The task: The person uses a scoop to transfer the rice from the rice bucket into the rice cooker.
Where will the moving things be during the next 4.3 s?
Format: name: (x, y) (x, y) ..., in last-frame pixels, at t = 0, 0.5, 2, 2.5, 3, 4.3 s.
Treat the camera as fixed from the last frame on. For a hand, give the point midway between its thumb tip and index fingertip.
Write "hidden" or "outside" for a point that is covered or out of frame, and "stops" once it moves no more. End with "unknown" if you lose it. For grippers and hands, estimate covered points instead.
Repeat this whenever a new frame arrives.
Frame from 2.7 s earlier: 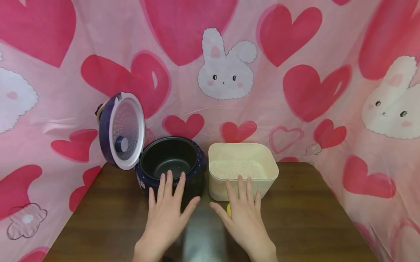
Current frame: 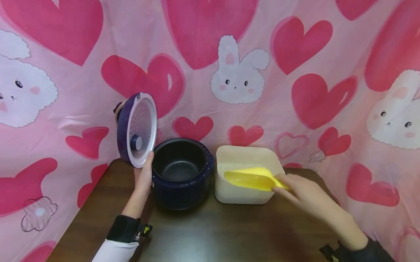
yellow plastic scoop: (258, 179) (273, 166) (252, 173) hidden hidden (248, 175)
right hand: (275, 190) (289, 166) (260, 175) unknown

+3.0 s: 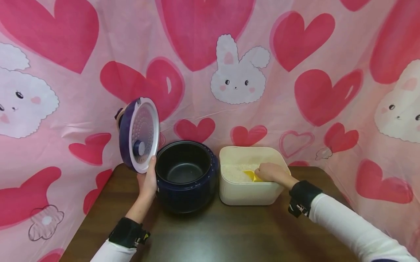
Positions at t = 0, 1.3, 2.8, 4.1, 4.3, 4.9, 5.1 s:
yellow plastic scoop: hidden (252, 176) (255, 166) (248, 156) (240, 152) (216, 149) (212, 149)

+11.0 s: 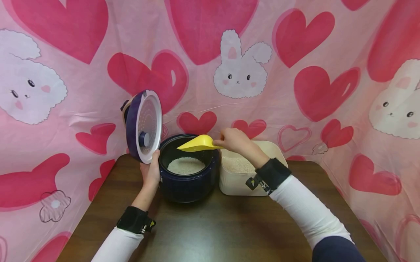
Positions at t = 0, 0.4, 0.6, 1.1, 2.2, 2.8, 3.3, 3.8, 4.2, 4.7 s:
yellow plastic scoop: (204, 143) (204, 143) (203, 142) (203, 142) (228, 144) (260, 150) (270, 156) (270, 158) (266, 160) (264, 162)
right hand: (217, 145) (218, 146) (217, 146) (218, 146) (243, 148) (277, 153) (285, 154) (281, 157) (276, 160) (273, 158)

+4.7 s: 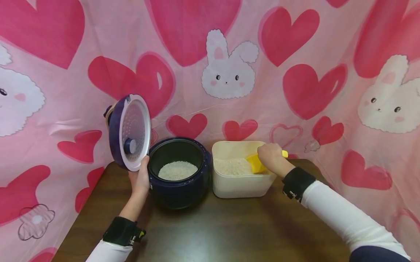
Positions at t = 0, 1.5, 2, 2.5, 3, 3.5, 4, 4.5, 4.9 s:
yellow plastic scoop: (257, 162) (244, 167) (243, 168) (240, 168) (240, 164) (243, 160) (248, 158) stops
right hand: (265, 158) (251, 166) (249, 167) (249, 168) (252, 164) (257, 161) (264, 162) stops

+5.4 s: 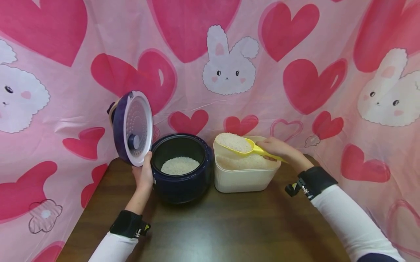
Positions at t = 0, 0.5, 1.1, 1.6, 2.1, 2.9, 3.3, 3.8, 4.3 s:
yellow plastic scoop: (245, 146) (225, 142) (207, 142) (203, 142) (203, 139) (202, 139) (201, 138) (200, 139) (198, 140)
right hand: (259, 151) (239, 145) (221, 141) (216, 140) (216, 138) stops

